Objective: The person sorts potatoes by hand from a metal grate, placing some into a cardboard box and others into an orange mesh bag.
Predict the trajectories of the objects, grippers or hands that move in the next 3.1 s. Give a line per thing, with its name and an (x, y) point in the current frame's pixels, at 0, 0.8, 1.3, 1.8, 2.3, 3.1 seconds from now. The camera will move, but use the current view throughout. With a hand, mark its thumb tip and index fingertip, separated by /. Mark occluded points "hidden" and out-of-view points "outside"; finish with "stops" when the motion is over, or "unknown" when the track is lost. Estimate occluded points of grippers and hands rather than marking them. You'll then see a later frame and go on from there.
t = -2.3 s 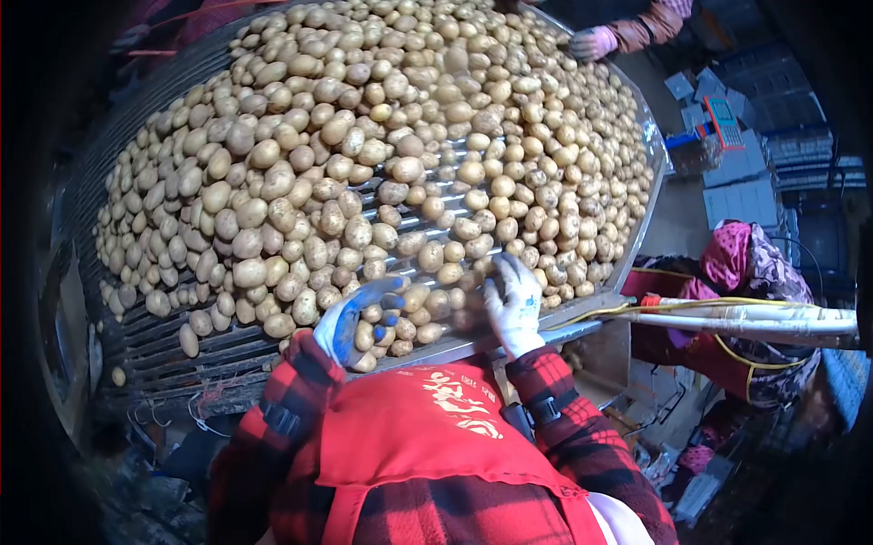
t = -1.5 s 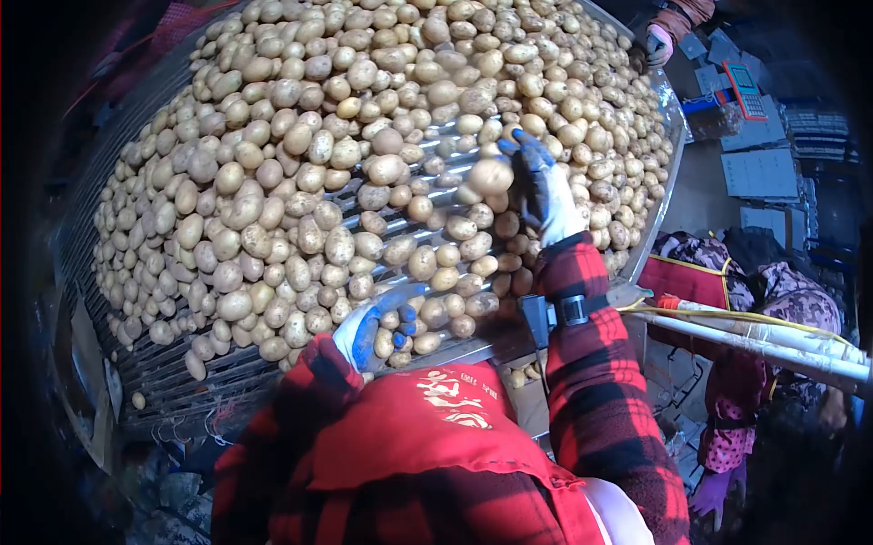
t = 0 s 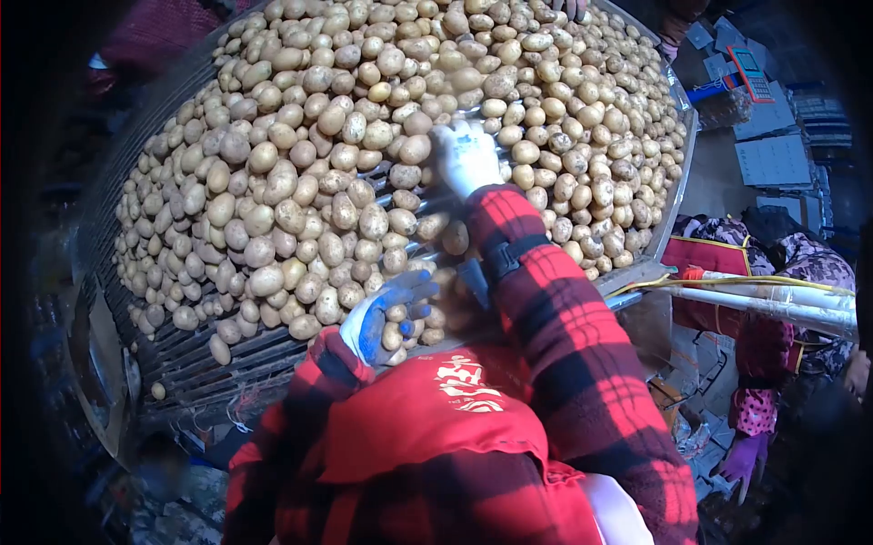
handful of small potatoes: (396, 324) (403, 281) (387, 261) (379, 251) (375, 256) (379, 272)
left hand: (406, 299)/(426, 279) (414, 245)/(437, 227) (368, 233)/(398, 216) (378, 241)/(403, 220) (369, 254)/(381, 221) (393, 286)/(406, 253)
right hand: (444, 150)/(437, 130) (458, 196)/(459, 164) (451, 168)/(449, 149) (455, 155)/(457, 138) (469, 128)/(469, 115) (475, 122)/(477, 127)

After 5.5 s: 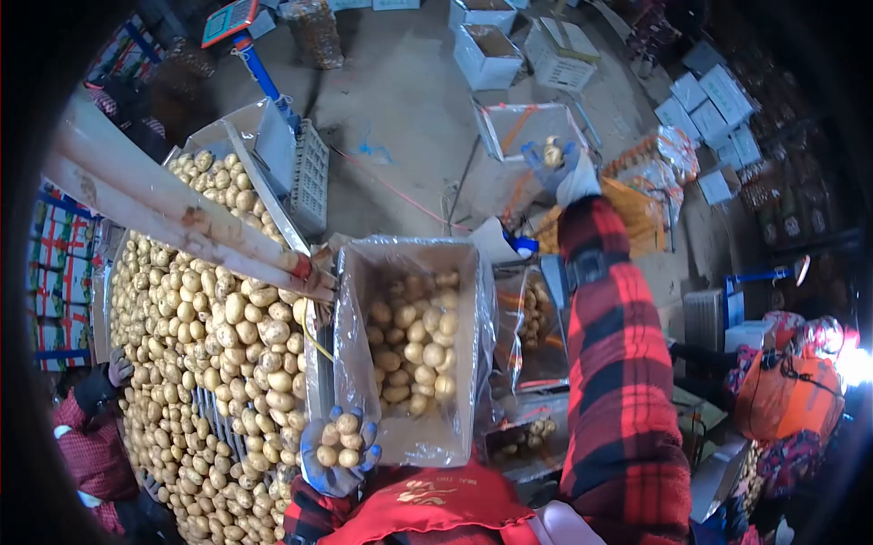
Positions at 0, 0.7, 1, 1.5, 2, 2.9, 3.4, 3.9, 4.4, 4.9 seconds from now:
handful of small potatoes: (341, 441) (347, 423) (348, 416) (452, 264) hidden hidden hidden hidden hidden hidden
blemished pale potato: (552, 154) (565, 125) hidden hidden hidden hidden hidden hidden hidden hidden
left hand: (313, 420)/(334, 412) (320, 403)/(341, 396) (326, 396)/(343, 389) (437, 229)/(467, 225) (486, 187)/(497, 186) (304, 476)/(308, 456) (306, 529)/(297, 514) (303, 513)/(294, 499) (299, 509)/(295, 496) (261, 515)/(267, 500)
right hand: (526, 160)/(532, 150) (565, 120)/(570, 124) (580, 107)/(575, 108) (590, 334)/(589, 323) (563, 443)/(564, 430) (522, 452)/(530, 436) (325, 532)/(310, 524) (330, 514)/(318, 504) (247, 406)/(239, 387) (198, 394)/(186, 379)

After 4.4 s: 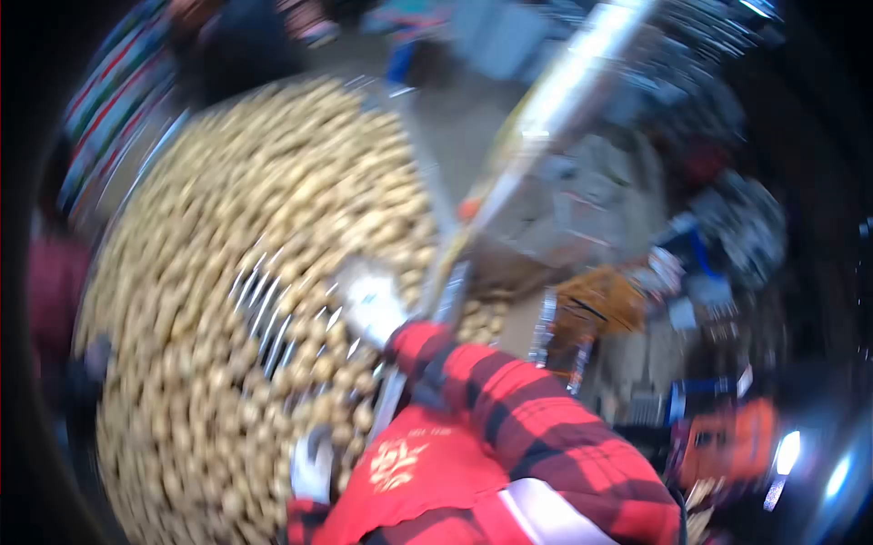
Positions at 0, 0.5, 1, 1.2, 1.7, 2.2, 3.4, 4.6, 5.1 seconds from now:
round yellow potato: hidden hidden (263, 352) (264, 410) (264, 427) (286, 430) (518, 395) hidden hidden
left hand: (325, 443)/(323, 428) (299, 428)/(308, 415) (254, 388)/(263, 371) (255, 397)/(260, 377) (243, 412)/(255, 398) (289, 431)/(273, 407) (401, 414)/(408, 377) (349, 449)/(347, 428) (342, 438)/(342, 424)
right hand: (354, 303)/(346, 285) (296, 269)/(292, 247) (263, 351)/(255, 339) (242, 306)/(232, 290) (259, 296)/(253, 283) (173, 357)/(161, 350) (533, 389)/(513, 378) (362, 339)/(350, 320) (280, 349)/(270, 338)

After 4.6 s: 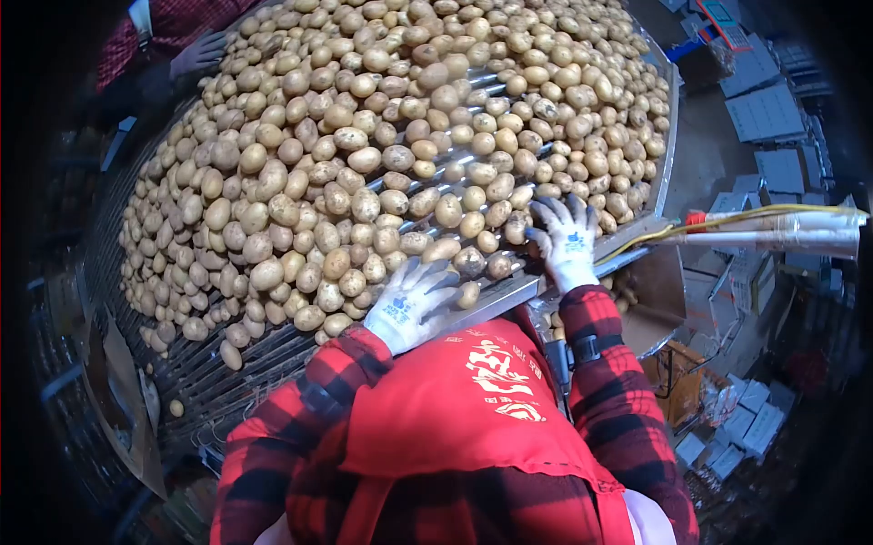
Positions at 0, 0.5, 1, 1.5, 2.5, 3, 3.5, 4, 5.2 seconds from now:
small tan potato: hidden (452, 170) (616, 365) (609, 414) hidden hidden hidden hidden hidden
left hand: (439, 312)/(456, 294) (441, 298)/(454, 286) (438, 301)/(459, 285) (439, 307)/(457, 287) (445, 299)/(458, 281) (385, 93)/(388, 67) (387, 74)/(374, 49) (469, 181)/(474, 135) (410, 237)/(408, 202)
right hand: (531, 231)/(536, 207) (452, 176)/(450, 159) (626, 362)/(610, 350) (607, 409)/(601, 407) (502, 128)/(503, 106) (540, 33)/(538, 13) (392, 47)/(388, 41) (496, 139)/(495, 111) (441, 230)/(425, 199)

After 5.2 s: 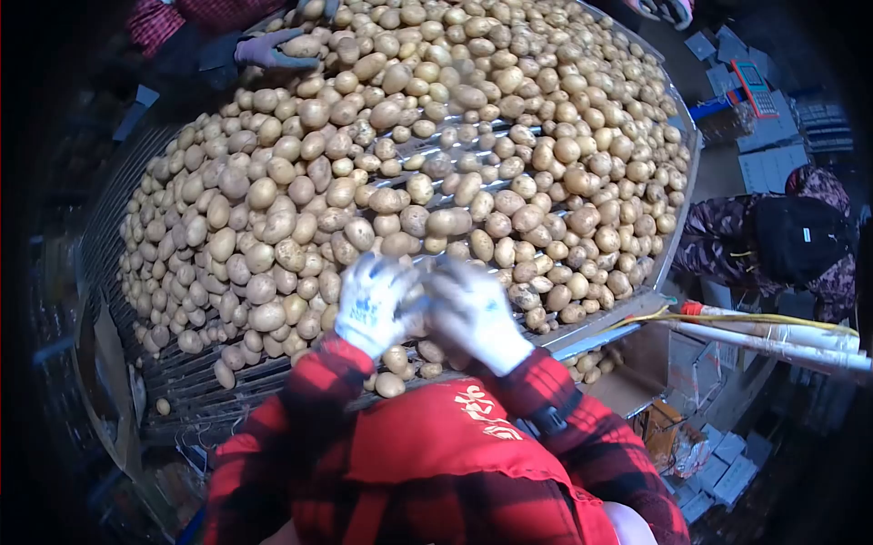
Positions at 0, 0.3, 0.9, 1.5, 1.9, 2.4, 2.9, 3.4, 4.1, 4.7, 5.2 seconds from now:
handful of large potatoes: hidden hidden (381, 118) (477, 135) (497, 152) (552, 277) (627, 406) hidden hidden hidden hidden
left hand: (415, 305)/(417, 271) (432, 334)/(437, 297) (386, 243)/(395, 223) (452, 120)/(455, 91) (394, 61)/(393, 43) (539, 254)/(527, 231) (603, 411)/(621, 378) (418, 279)/(418, 245) (423, 286)/(422, 239) (374, 256)/(374, 218) (247, 175)/(235, 160)
right hand: (446, 306)/(434, 276) (518, 203)/(520, 186) (381, 121)/(384, 102) (501, 129)/(463, 111) (508, 167)/(509, 153) (534, 308)/(550, 246) (621, 423)/(627, 402) (528, 299)/(534, 273) (401, 16)/outside (408, 32)/(405, 6) (413, 17)/(411, 7)

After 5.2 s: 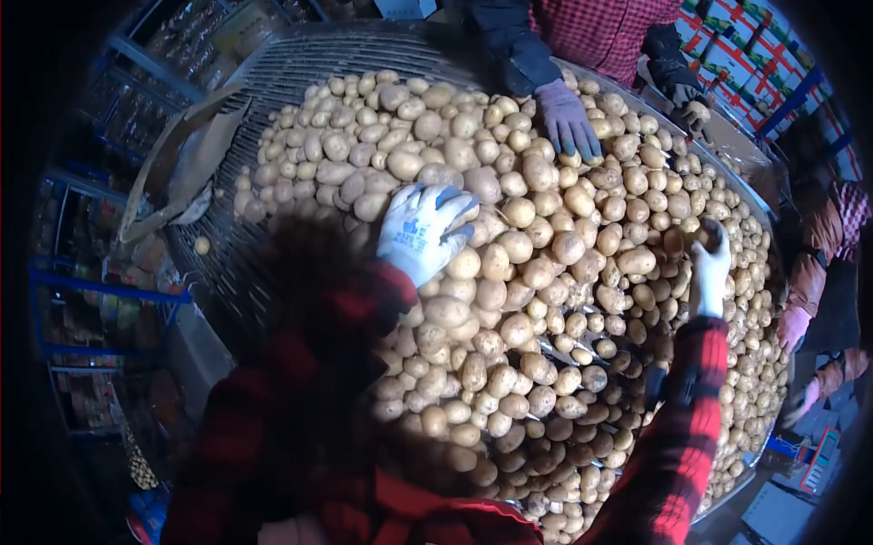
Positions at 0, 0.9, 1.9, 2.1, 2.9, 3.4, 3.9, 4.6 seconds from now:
three large potatoes: (704, 238) (516, 426) (495, 425) (486, 442) (457, 464) outside stops
pair of large potatoes: hidden hidden hidden (499, 188) (411, 485) outside outside outside
left hand: (469, 233)/(472, 203) (418, 233)/(422, 188) (477, 192)/(491, 160) (490, 206)/(494, 180) (434, 481)/(467, 483) outside outside (467, 540)/(480, 532)
right hand: (697, 234)/(703, 219) (481, 436)/(462, 389) (526, 446)/(483, 390) (516, 475)/(485, 422) outside outside outside outside

